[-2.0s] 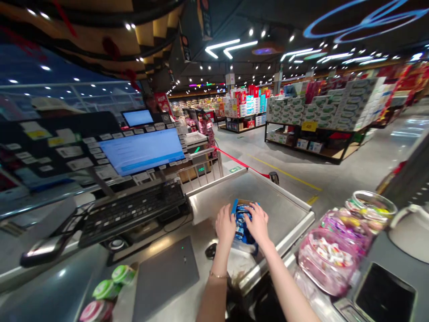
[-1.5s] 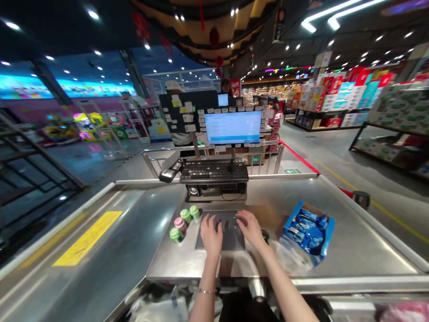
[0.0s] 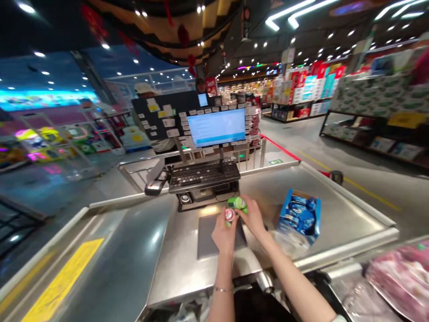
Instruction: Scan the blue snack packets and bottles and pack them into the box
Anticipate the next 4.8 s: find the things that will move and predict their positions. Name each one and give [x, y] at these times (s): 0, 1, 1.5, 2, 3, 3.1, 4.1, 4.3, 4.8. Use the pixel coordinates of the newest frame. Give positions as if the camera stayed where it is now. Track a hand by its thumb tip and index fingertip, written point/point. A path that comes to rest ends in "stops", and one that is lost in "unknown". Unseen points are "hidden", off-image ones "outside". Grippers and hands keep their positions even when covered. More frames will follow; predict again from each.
pink gum bottle: [229, 216] [298, 200] [301, 201] [305, 210] [307, 212] [307, 212] [305, 208] [302, 206] [303, 203]
green gum bottle: [229, 224] [299, 214] [297, 216] [295, 214] [297, 218] stops
green gum bottle: [233, 203] hidden hidden [304, 206] stops
green gum bottle: [240, 204] [300, 191] stops
black handheld barcode scanner: [264, 223] [264, 223] [264, 223] [264, 223] [261, 228] [260, 229] [356, 218] [358, 216] [354, 217]
left hand: [235, 217]/[224, 207] [298, 200]/[290, 195] [293, 203]/[294, 200] [303, 218]/[293, 203] [255, 251]/[249, 239] [253, 250]/[247, 238] [318, 211]/[302, 194] [318, 208]/[301, 199] [315, 208]/[301, 196]
right hand: [239, 209]/[240, 197] [313, 190]/[315, 183] [308, 206]/[309, 197] [312, 215]/[313, 205] [259, 234]/[262, 232] [258, 234]/[261, 233] [348, 220]/[345, 229] stops

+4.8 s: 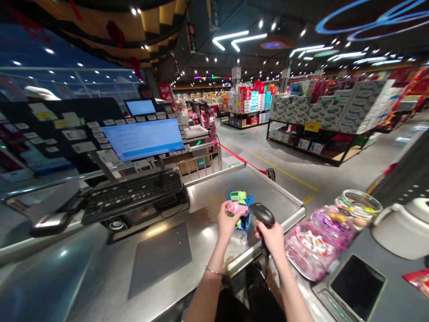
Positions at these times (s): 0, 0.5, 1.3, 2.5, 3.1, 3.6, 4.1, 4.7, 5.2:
pink gum bottle: [236, 208] [192, 233] [168, 246] [145, 268] [108, 284] [105, 278] stops
green gum bottle: [239, 224] [239, 224] [239, 224] [239, 224] [239, 224] [239, 224] [233, 218] [227, 218] [188, 233]
black handheld barcode scanner: [262, 215] [215, 237] [182, 257] [172, 263] [164, 271] [192, 242] [245, 221] [248, 223] [208, 247]
left hand: [241, 212]/[231, 203] [193, 240]/[187, 231] [165, 259]/[163, 250] [150, 268]/[135, 265] [114, 286]/[102, 279] [170, 243]/[156, 235] [237, 223]/[229, 207] [228, 226]/[224, 214] [188, 243]/[179, 232]
right hand: [256, 218]/[258, 226] [216, 245]/[220, 250] [188, 265]/[194, 264] [176, 269]/[183, 273] [167, 276]/[175, 279] [194, 250]/[198, 253] [241, 225]/[243, 233] [245, 228]/[248, 234] [213, 255]/[215, 252]

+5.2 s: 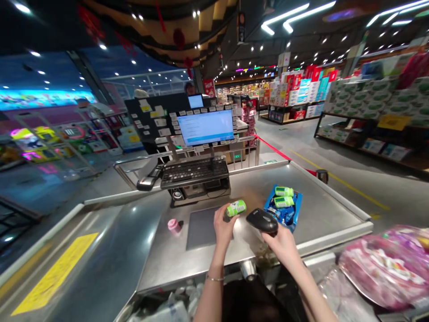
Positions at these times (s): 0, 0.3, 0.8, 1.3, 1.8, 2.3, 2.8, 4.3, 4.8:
green gum bottle: [236, 208] [224, 211] [198, 226] [174, 235] [172, 231] stops
green gum bottle: [284, 201] [284, 201] [284, 201] [284, 201] [284, 201] [282, 196] [258, 198] [198, 242] [177, 246]
black handheld barcode scanner: [262, 222] [250, 223] [231, 229] [223, 229] [266, 215] [295, 209] [281, 214] [226, 235] [227, 237]
left hand: [237, 216]/[230, 205] [225, 218]/[218, 208] [200, 229]/[191, 220] [176, 240]/[168, 230] [250, 217]/[248, 202] [274, 204]/[281, 194] [260, 206]/[254, 195] [203, 244]/[192, 240] [182, 248]/[173, 246]
right hand: [264, 231]/[264, 229] [251, 231]/[252, 232] [229, 235]/[232, 238] [220, 236]/[223, 239] [262, 220]/[265, 226] [289, 211]/[290, 220] [279, 222]/[280, 223] [224, 243]/[227, 244] [227, 246]/[228, 243]

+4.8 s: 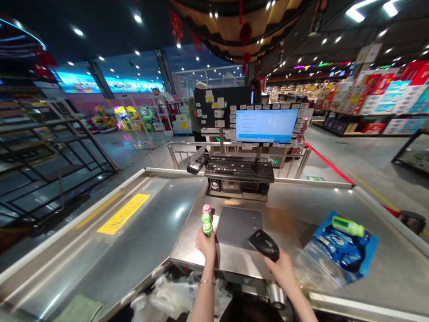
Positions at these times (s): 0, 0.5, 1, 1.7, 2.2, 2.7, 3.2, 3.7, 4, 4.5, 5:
green gum bottle: [208, 229] [205, 218] stops
green gum bottle: [348, 226] [348, 226] [348, 226] [342, 215] [295, 220] [283, 221] [252, 229] [205, 232] [206, 226] stops
black handheld barcode scanner: [264, 244] [278, 241] [374, 250] [390, 256] [327, 253] [309, 251] [292, 250] [268, 251] [287, 248] [403, 272] [428, 281]
left hand: [212, 233]/[205, 227] [223, 225]/[204, 221] [325, 231]/[333, 229] [345, 225]/[343, 207] [298, 229]/[294, 211] [286, 228]/[281, 212] [255, 234]/[247, 225] [210, 236]/[200, 232] [220, 229]/[201, 224] [341, 239]/[344, 231] [352, 245]/[345, 223]
right hand: [264, 254]/[263, 251] [277, 250]/[276, 250] [360, 248]/[361, 265] [378, 256]/[381, 270] [329, 265]/[325, 257] [312, 263]/[309, 260] [289, 260]/[291, 267] [263, 258]/[265, 269] [278, 252]/[280, 265] [381, 262]/[369, 267] [405, 270]/[389, 273]

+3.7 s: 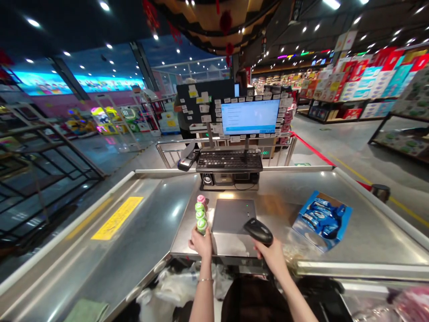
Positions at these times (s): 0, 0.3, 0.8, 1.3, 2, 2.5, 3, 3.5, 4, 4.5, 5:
black handheld barcode scanner: [258, 232] [274, 227] [364, 231] [381, 235] [375, 233] [299, 226] [278, 229] [280, 228] [283, 227] [327, 224] [340, 226]
blue snack packet: hidden hidden hidden hidden [324, 205] [269, 204] [257, 212] [255, 212] [217, 204] stops
left hand: [206, 228]/[197, 226] [215, 220]/[196, 218] [320, 213]/[322, 206] [330, 218]/[324, 200] [326, 212]/[324, 199] [272, 212]/[263, 201] [261, 218]/[253, 208] [257, 217]/[251, 208] [219, 206]/[214, 207] [302, 213]/[302, 206] [312, 213]/[314, 209]
right hand: [254, 238]/[257, 247] [267, 231]/[269, 242] [348, 226]/[340, 232] [365, 229]/[355, 234] [359, 228]/[351, 237] [297, 235]/[296, 228] [281, 237]/[279, 233] [281, 236]/[279, 230] [282, 234]/[281, 228] [319, 226]/[320, 226] unknown

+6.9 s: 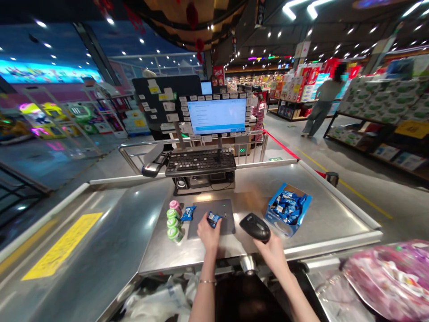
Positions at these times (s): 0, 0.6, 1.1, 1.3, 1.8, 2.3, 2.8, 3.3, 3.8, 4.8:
black handheld barcode scanner: [255, 228] [253, 225] [303, 216] [321, 217] [328, 216] [315, 217] [268, 224] [257, 224] [248, 227] [300, 215]
blue snack packet: [214, 219] [186, 228] [188, 224] stops
blue snack packet: hidden hidden hidden hidden hidden [298, 194] [252, 205] [236, 207] [203, 216] [204, 201]
left hand: [218, 219]/[207, 213] [203, 227]/[207, 213] [275, 213]/[280, 202] [284, 206]/[291, 198] [289, 198]/[288, 189] [285, 203]/[281, 188] [246, 212]/[241, 197] [238, 214]/[231, 200] [206, 216]/[203, 216] [278, 193]/[284, 193]
right hand: [256, 236]/[254, 230] [252, 232]/[251, 227] [295, 219]/[295, 228] [311, 216]/[308, 226] [318, 215]/[316, 224] [311, 222]/[311, 225] [268, 232]/[267, 226] [257, 231]/[257, 224] [248, 236]/[248, 230] [291, 216]/[292, 223]

